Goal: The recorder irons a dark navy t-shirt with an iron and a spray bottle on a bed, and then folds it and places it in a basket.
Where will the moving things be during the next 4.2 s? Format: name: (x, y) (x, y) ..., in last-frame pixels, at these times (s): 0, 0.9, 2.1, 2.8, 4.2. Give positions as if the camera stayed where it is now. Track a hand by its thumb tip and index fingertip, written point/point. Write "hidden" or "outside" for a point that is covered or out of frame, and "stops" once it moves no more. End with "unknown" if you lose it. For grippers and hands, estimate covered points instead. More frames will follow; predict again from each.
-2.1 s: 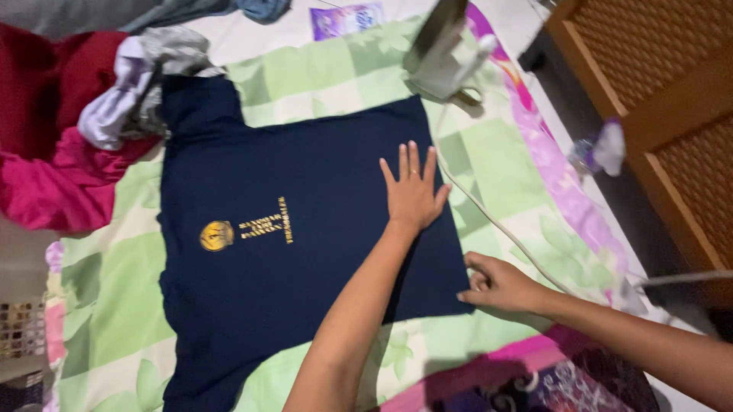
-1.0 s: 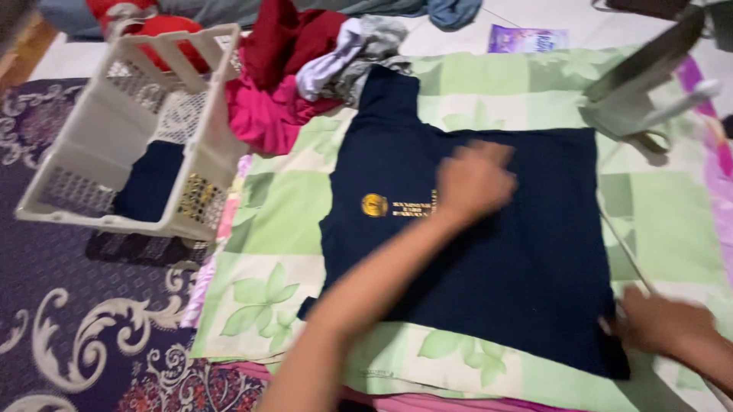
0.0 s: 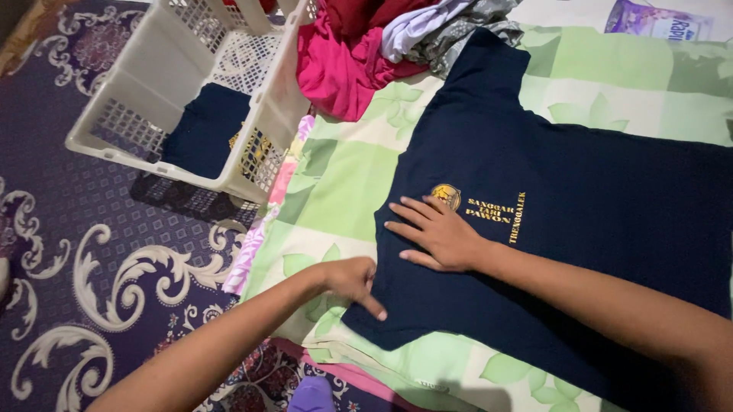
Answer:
dark navy t-shirt with gold logo and text: (544, 235) (543, 234) (536, 239) (537, 239) (543, 256)
left hand: (384, 311)/(360, 300) (468, 172)/(468, 148) (700, 226)/(717, 177) (714, 250)/(713, 172) (485, 167)/(498, 131)
right hand: (403, 255)/(391, 224) (471, 188)/(473, 175) outside (712, 374)/outside (399, 363)/(415, 368)

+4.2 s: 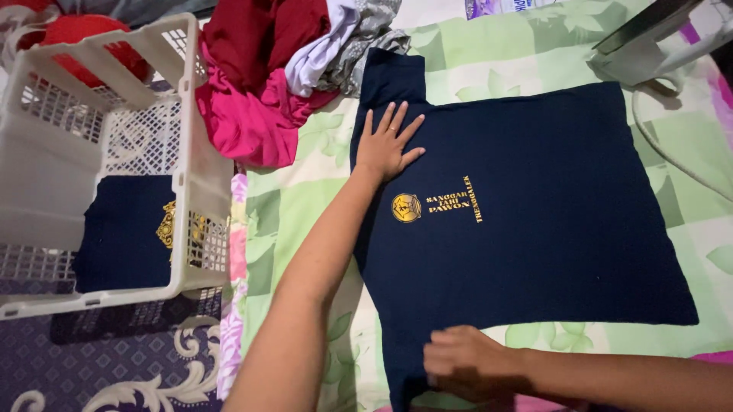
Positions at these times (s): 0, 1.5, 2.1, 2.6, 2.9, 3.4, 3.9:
left hand: (424, 152)/(422, 116) (416, 159)/(402, 120) (419, 160)/(404, 121) (419, 160)/(403, 120) (417, 157)/(401, 118) (434, 138)/(412, 105) (506, 125)/(491, 89)
right hand: (428, 374)/(445, 371) (419, 394)/(423, 378) (410, 386)/(426, 378) (419, 411)/(422, 399) (411, 408)/(414, 397) (516, 275)/(508, 245) (629, 234)/(643, 189)

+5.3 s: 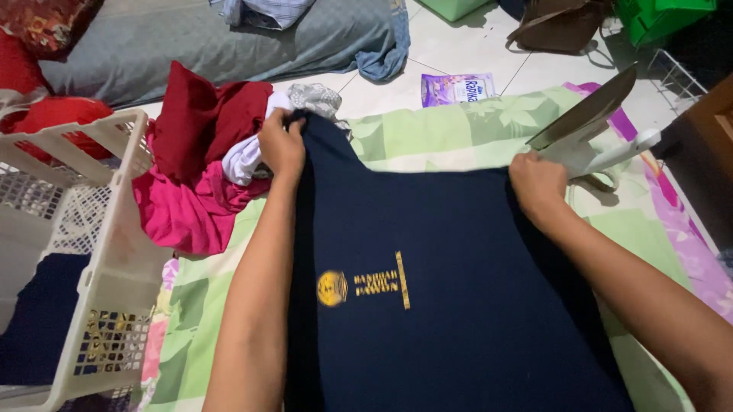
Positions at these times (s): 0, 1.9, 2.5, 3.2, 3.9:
clear spray bottle with white and purple nozzle: hidden hidden (439, 219) (497, 300) (505, 363)
left hand: (301, 121)/(290, 118) (338, 239)/(323, 212) (321, 243)/(311, 222) (291, 226)/(295, 222) (304, 230)/(293, 215)

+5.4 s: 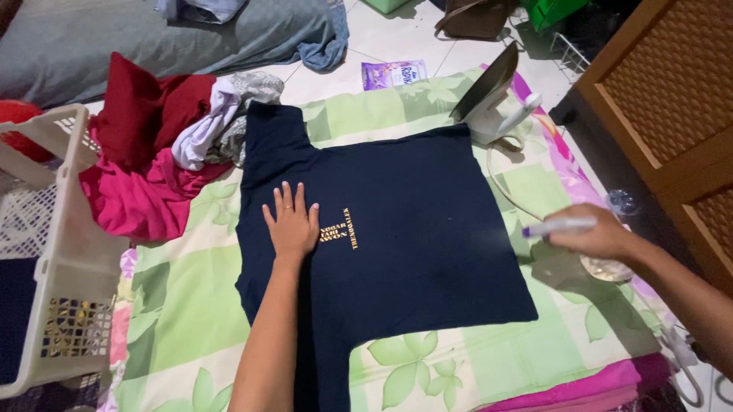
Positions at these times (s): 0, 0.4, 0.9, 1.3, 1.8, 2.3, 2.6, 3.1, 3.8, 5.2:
clear spray bottle with white and purple nozzle: (590, 244) (665, 202) (672, 217) stops
white clothes iron: (495, 105) (495, 105) (495, 105) (495, 105) (495, 105) (501, 101) (478, 103) (429, 167) (368, 164) (535, 86)
left hand: (315, 206)/(298, 183) (334, 201)/(319, 179) (373, 195)/(352, 172) (367, 193)/(350, 172) (373, 198)/(358, 172) (288, 205)/(279, 184) (285, 211)/(273, 187) (281, 209)/(271, 185) (265, 201)/(261, 183) (262, 201)/(251, 184)
right hand: (549, 231)/(546, 233) (663, 172)/(654, 167) (670, 193)/(682, 194) (606, 216)/(663, 208) (423, 205)/(415, 176) (512, 107)/(523, 104) (496, 93)/(497, 79) (439, 160)/(438, 141) (375, 156)/(380, 141) (541, 86)/(557, 81)

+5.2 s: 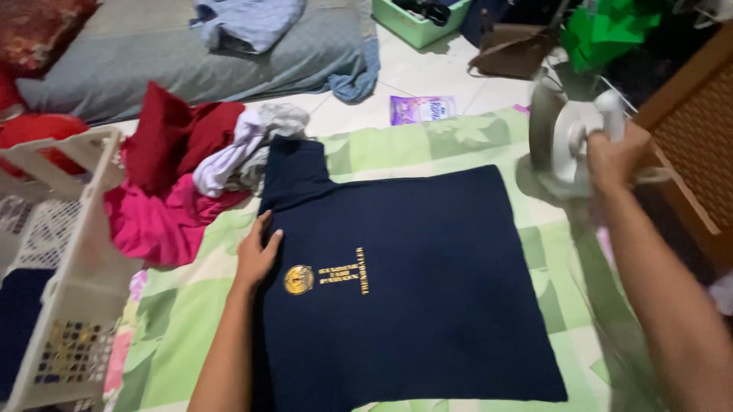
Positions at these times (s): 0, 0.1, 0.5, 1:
white clothes iron: (569, 140) (568, 122) (547, 143) (558, 150)
left hand: (278, 230)/(269, 212) (279, 233)/(266, 211) (296, 228)/(281, 207) (394, 206)/(383, 184)
right hand: (576, 138)/(593, 134) (585, 128)/(615, 134) (555, 156)/(562, 157) (696, 250)/outside

